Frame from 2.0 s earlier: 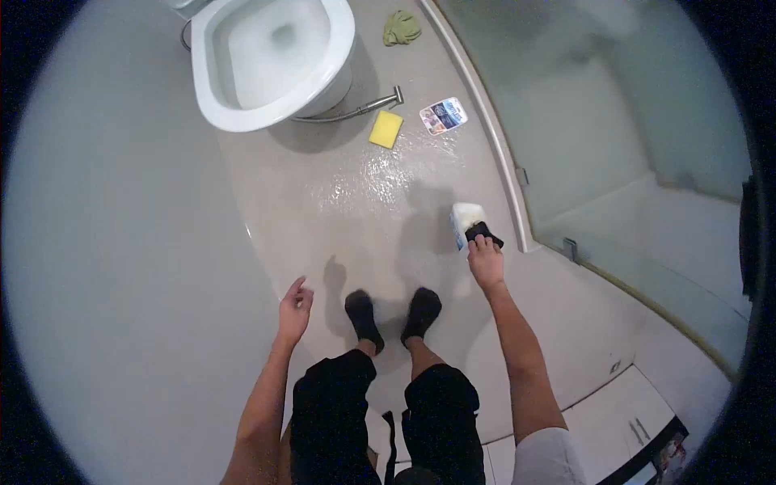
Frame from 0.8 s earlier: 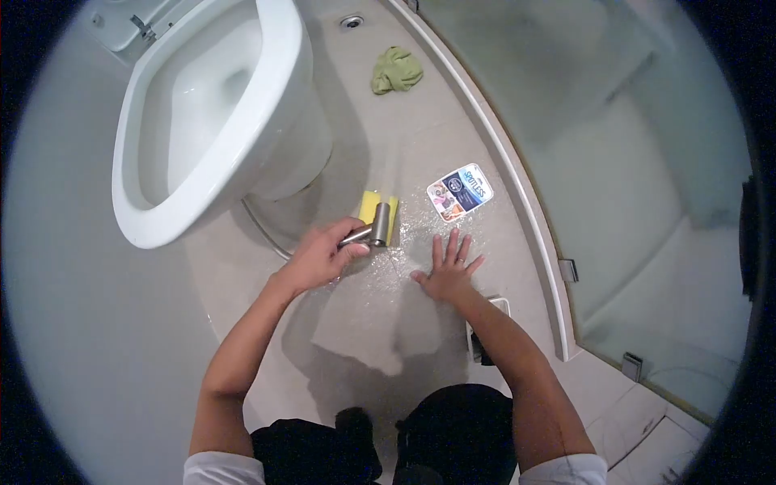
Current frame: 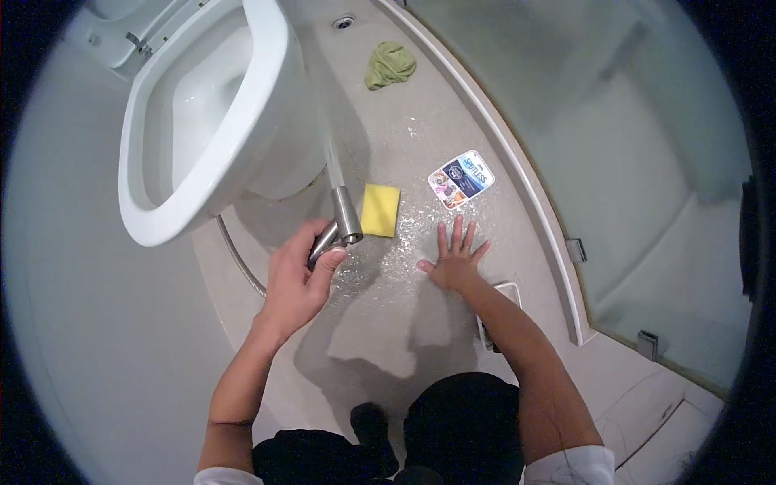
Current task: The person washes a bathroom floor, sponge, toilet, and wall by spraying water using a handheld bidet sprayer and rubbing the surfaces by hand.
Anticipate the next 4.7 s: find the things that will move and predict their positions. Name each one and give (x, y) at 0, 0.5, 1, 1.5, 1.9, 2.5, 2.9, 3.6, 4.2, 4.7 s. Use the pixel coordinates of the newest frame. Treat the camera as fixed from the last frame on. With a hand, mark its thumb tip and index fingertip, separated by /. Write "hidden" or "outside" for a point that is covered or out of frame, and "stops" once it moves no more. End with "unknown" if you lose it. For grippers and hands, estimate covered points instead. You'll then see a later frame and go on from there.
steel handheld bidet sprayer: (335, 230) (364, 239) (342, 221) (61, 223) (28, 270) (98, 302) (75, 323) (87, 381) (131, 307) (115, 324)
left hand: (345, 248)/(333, 230) (369, 263)/(355, 232) (347, 246)/(329, 210) (55, 238)/(87, 207) (28, 277)/(44, 252) (97, 309)/(106, 299) (76, 335)/(84, 316) (85, 378)/(81, 370) (128, 315)/(142, 299) (116, 329)/(128, 318)

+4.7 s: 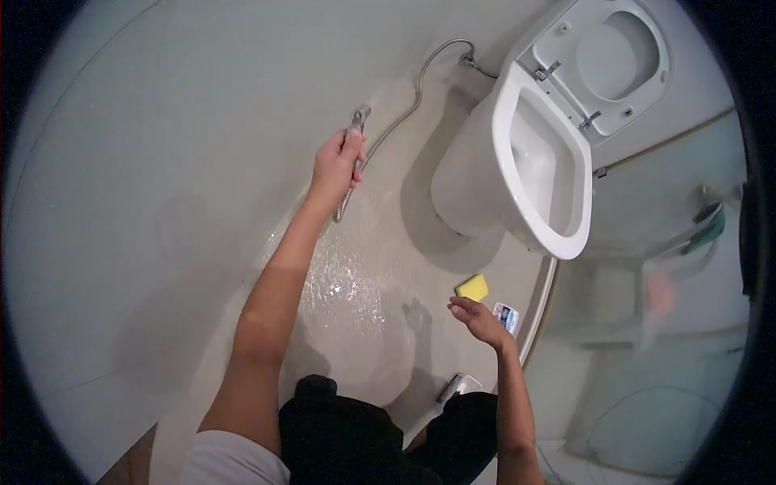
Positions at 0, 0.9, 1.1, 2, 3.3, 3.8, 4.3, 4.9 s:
steel handheld bidet sprayer: (358, 126) (355, 113) (366, 128) (435, 205) (478, 285) (413, 234) (394, 291) (401, 309)
left hand: (359, 131)/(365, 142) (352, 114)/(360, 128) (364, 129)/(370, 144) (423, 208)/(423, 220) (462, 293)/(470, 272) (409, 244)/(414, 228) (386, 296)/(391, 284) (393, 318)/(400, 301)
right hand: (452, 309)/(452, 300) (437, 307)/(437, 303) (439, 309)/(437, 304) (434, 319)/(433, 313) (439, 313)/(438, 310) (472, 331)/(472, 327) (490, 334)/(511, 331) (483, 331)/(506, 320)

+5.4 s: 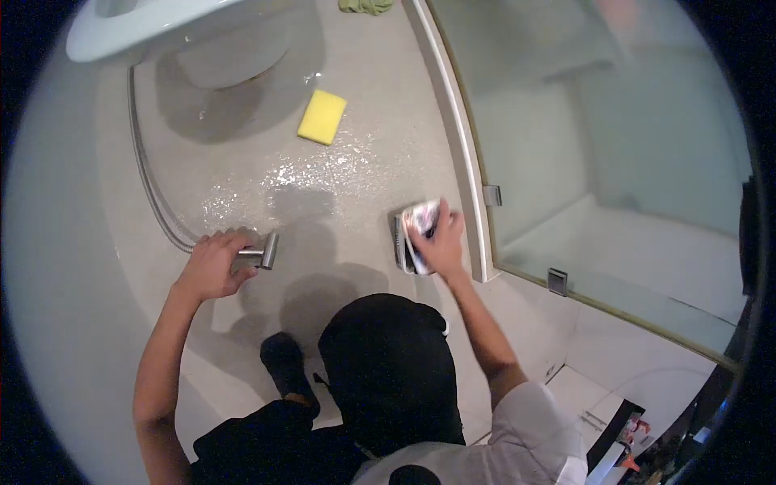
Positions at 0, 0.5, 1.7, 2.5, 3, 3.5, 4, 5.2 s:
steel handheld bidet sprayer: (257, 253) (284, 262) (250, 215) (290, 206) (292, 170) (385, 116) (395, 63) (329, 80)
yellow sponge: (321, 116) (321, 116) (314, 114) (345, 114) (337, 111) (346, 100) hidden hidden
plastic lid with colorful label: (422, 230) (430, 243) hidden hidden (472, 279) stops
left hand: (250, 273)/(249, 243) (277, 284)/(273, 252) (243, 234)/(244, 210) (283, 223)/(283, 200) (287, 187)/(291, 162) (374, 133)/(378, 112) (388, 75)/(381, 59) (330, 95)/(315, 79)
right hand: (407, 224)/(442, 196) (413, 231)/(453, 214) (307, 146)/(312, 102) (329, 159)/(333, 118) (308, 160)/(330, 115) (306, 153)/(323, 110) unknown

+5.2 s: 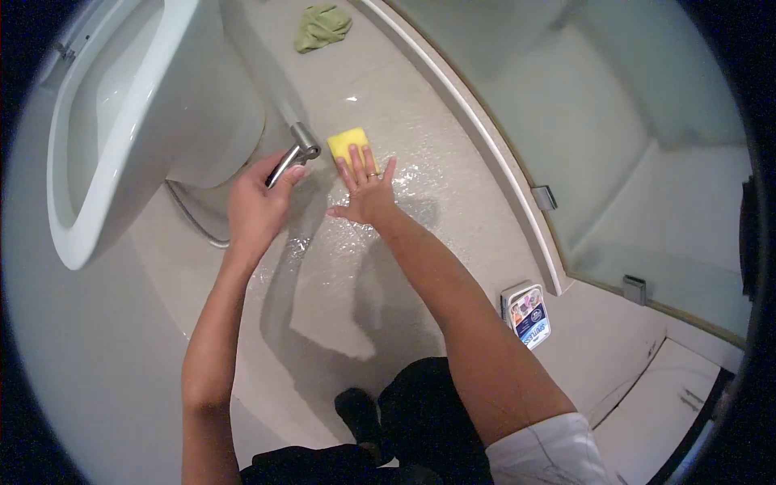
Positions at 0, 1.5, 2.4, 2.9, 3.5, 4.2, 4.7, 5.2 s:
steel handheld bidet sprayer: (295, 153) (254, 283) (185, 271) (31, 292) (29, 285) (54, 369) (46, 369) hidden
left hand: (298, 170)/(284, 155) (259, 299)/(246, 279) (192, 305)/(165, 274) unknown

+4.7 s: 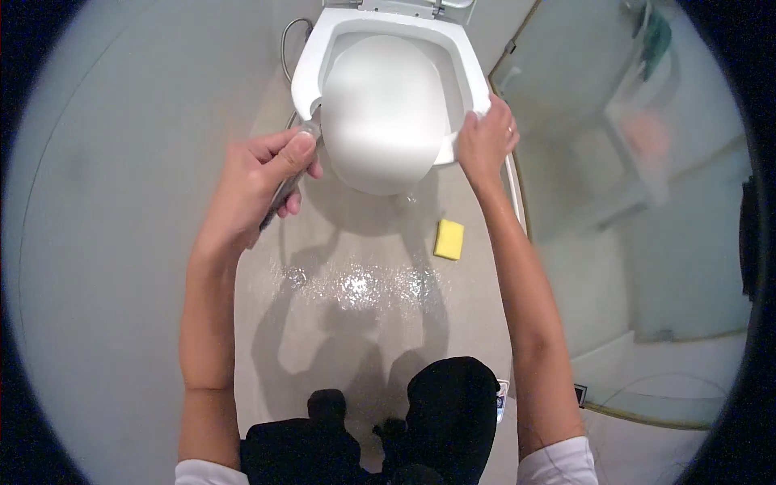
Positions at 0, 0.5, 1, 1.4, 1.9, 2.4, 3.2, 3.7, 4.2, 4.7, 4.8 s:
steel handheld bidet sprayer: (303, 139) (423, 154) (413, 145) (414, 147) (332, 132) (254, 114) (383, 144) (273, 129) (214, 167) (106, 261) (87, 258)
left hand: (315, 131)/(325, 155) (420, 159)/(414, 182) (408, 155)/(405, 169) (412, 162)/(415, 168) (326, 145)/(339, 148) (252, 125)/(263, 125) (370, 168)/(367, 134) (278, 149)/(277, 129) (220, 194)/(220, 178) unknown
right hand: (473, 115)/(488, 99) (467, 164)/(486, 139) (470, 142)/(466, 126) (448, 140)/(445, 124) (474, 134)/(491, 116) (475, 132)/(491, 114) (478, 133)/(492, 115) (320, 179)/(321, 129) (226, 196)/(232, 206) (108, 315)/(139, 260) (88, 334)/(121, 275)

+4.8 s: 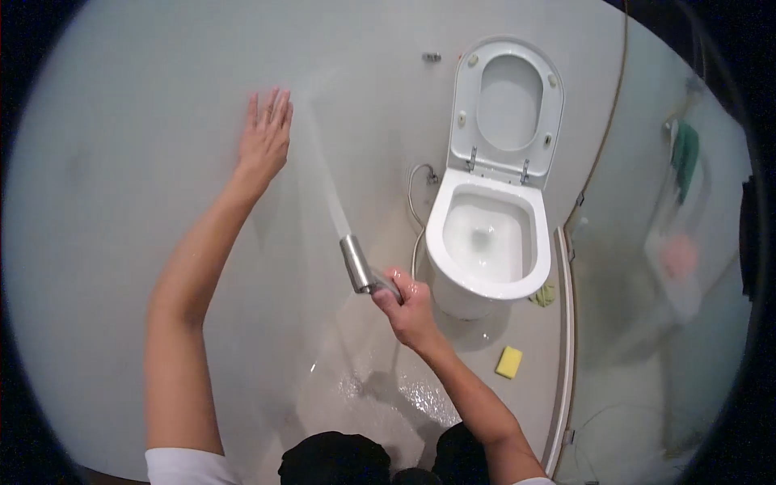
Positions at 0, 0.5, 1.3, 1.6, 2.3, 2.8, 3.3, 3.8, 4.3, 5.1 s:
steel handheld bidet sprayer: (370, 276) (321, 273) (364, 194) (535, 112) (551, 179) (443, 272) (414, 317) (378, 294) (279, 419) (232, 422)
left hand: (277, 135)/(287, 105) (245, 90)/(245, 50) unknown
right hand: (362, 299)/(372, 290) (327, 289)/(340, 266) (375, 227)/(362, 221) (543, 141)/(473, 152) (582, 231)/(486, 217) (474, 291)/(451, 312) (444, 333)/(421, 338) (393, 326)/(391, 319) (303, 430)/(306, 399) (254, 435)/(264, 398)

